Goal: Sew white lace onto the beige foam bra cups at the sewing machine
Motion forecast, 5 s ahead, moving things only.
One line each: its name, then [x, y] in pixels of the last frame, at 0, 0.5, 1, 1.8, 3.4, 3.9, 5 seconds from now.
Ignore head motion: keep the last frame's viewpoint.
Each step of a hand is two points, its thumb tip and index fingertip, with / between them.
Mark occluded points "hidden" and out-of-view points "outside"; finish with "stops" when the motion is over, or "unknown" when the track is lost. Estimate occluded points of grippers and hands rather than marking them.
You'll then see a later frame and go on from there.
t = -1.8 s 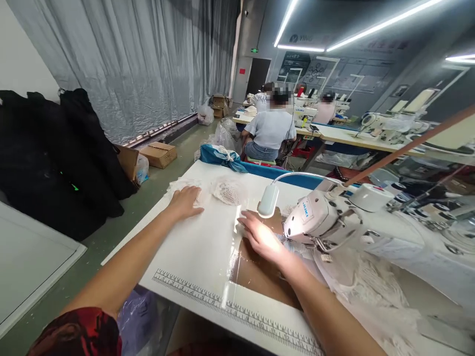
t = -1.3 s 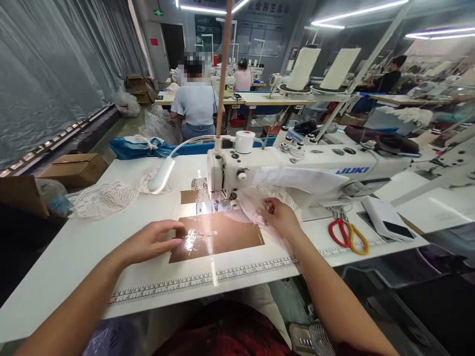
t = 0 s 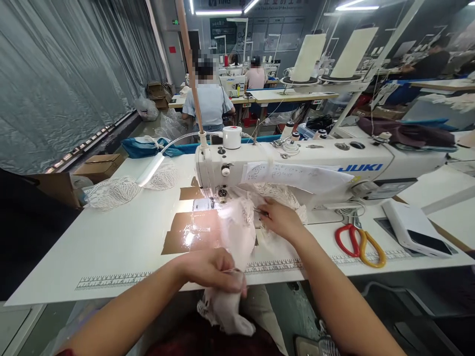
black thread snips: [262, 212] [264, 226] hidden hidden [264, 238] stops
beige foam cup with white lace: [236, 232] [132, 253] [128, 238] hidden [189, 240] [171, 284] [178, 274]
beige foam cup with white lace: [225, 307] [185, 282] [158, 265] hidden [108, 232] stops
left hand: [243, 291]/[243, 302] [128, 236]/[136, 237] [142, 238]/[154, 230] unknown
right hand: [260, 213]/[256, 212] [261, 228]/[247, 220] [234, 224]/[224, 222] [170, 254]/[173, 259] [190, 297]/[189, 297] [194, 263]/[196, 268] [194, 255]/[199, 264]

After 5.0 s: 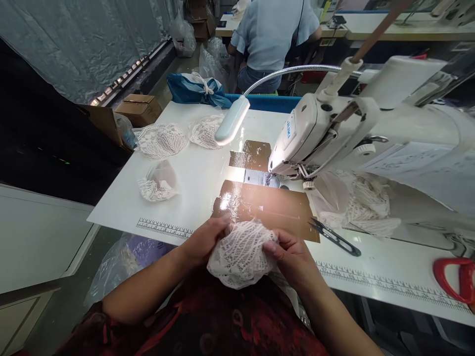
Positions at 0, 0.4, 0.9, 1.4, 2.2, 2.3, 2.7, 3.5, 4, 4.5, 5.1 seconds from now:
beige foam cup with white lace: [242, 254] [248, 231] [239, 246] [245, 253] [250, 259] [251, 259] [235, 208] [252, 203] [249, 190] [250, 184] [247, 180]
left hand: [228, 213]/[236, 237] [255, 255]/[258, 229] [233, 260]/[239, 211] [245, 249]/[246, 234] [256, 243]/[251, 242] [258, 244]/[254, 241] [234, 188]/[223, 196] [271, 203]/[262, 211] [265, 192]/[267, 190] [263, 188]/[270, 184] [259, 187]/[262, 174]
right hand: [264, 242]/[262, 248] [259, 226]/[256, 231] [252, 242]/[256, 243] [253, 234]/[254, 244] [258, 234]/[263, 243] [260, 234]/[264, 243] [286, 215]/[279, 215] [275, 206]/[267, 207] [279, 199]/[266, 191] stops

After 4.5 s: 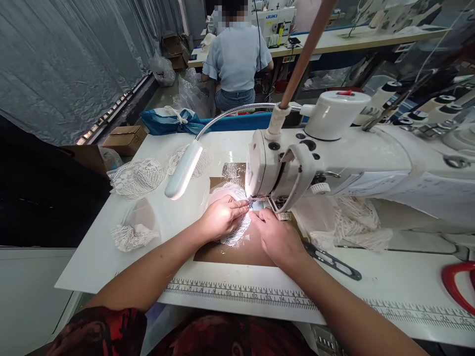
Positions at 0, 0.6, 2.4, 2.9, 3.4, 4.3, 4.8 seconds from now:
beige foam cup with white lace: [231, 215] [229, 209] [175, 230] [154, 233] stops
beige foam cup with white lace: [136, 226] [136, 226] hidden [240, 289] [252, 304] [238, 284] [256, 259]
left hand: [245, 216]/[252, 208] [242, 214]/[243, 198] [180, 254]/[180, 234] [200, 287]/[211, 274] [217, 335]/[219, 247] [190, 257]/[214, 257] [215, 329]/[220, 338]

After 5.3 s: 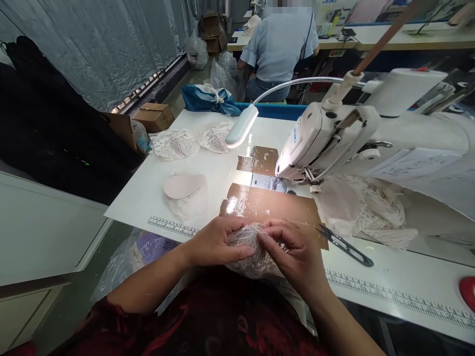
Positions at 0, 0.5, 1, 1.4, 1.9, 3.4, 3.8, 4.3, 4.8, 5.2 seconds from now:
beige foam cup with white lace: [252, 251] [251, 256] [258, 251] [216, 178] [256, 188] [256, 184] [258, 213] [259, 224] [255, 217] [260, 208]
left hand: [255, 253]/[255, 241] [261, 235]/[255, 242] [269, 230]/[260, 236] [222, 165]/[217, 175] [274, 209]/[267, 212] [266, 189]/[272, 182] [255, 221]/[267, 225] [268, 213]/[276, 202] [265, 200]/[274, 189] [266, 210]/[276, 206]
right hand: [261, 234]/[262, 240] [263, 231]/[268, 243] [266, 227]/[266, 231] [312, 210]/[306, 208] [288, 206]/[276, 210] [289, 205]/[273, 194] [287, 207]/[272, 199] [286, 206]/[274, 200] [286, 204]/[275, 196] [288, 205]/[276, 197]

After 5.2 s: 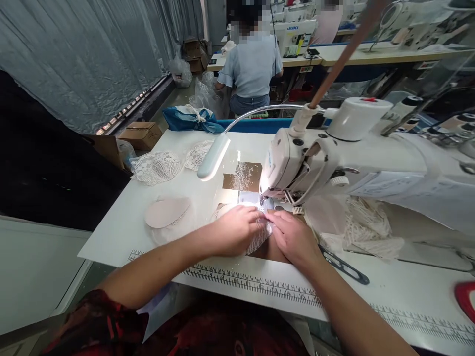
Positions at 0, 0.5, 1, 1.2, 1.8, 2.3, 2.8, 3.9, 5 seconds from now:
beige foam cup with white lace: [248, 229] [245, 230] [228, 230] [229, 228] [230, 229] [232, 231] [237, 222] [239, 260] [237, 274]
left hand: [253, 233]/[263, 227] [239, 219]/[243, 213] [219, 202]/[220, 209] [219, 202]/[221, 208] [220, 199]/[221, 200] [229, 225]/[232, 214] [233, 237]/[238, 237] [222, 238]/[230, 231] [224, 305]/[231, 282]
right hand: [276, 223]/[264, 215] [273, 223]/[261, 217] [229, 233]/[224, 216] [227, 233]/[222, 217] [228, 233]/[222, 219] [241, 224]/[233, 221] [246, 219]/[235, 215] [246, 231]/[250, 242] [239, 248]/[232, 233]

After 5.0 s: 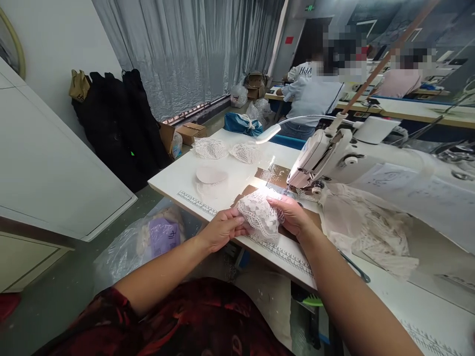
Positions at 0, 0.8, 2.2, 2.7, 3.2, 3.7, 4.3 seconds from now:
black thread snips: [355, 268] [355, 268] [287, 212] [284, 215] [295, 219] [286, 219] [282, 220]
beige foam cup with white lace: [258, 215] [257, 223] [268, 220] [267, 222] [271, 227] [270, 225] [265, 227]
left hand: [250, 217]/[254, 216] [254, 252]/[263, 243] unknown
right hand: [265, 200]/[259, 195] [268, 208]/[264, 207] [288, 217]/[287, 204] [282, 214]/[282, 200] [287, 214]/[291, 202] [283, 216]/[284, 203] [281, 221]/[280, 205]

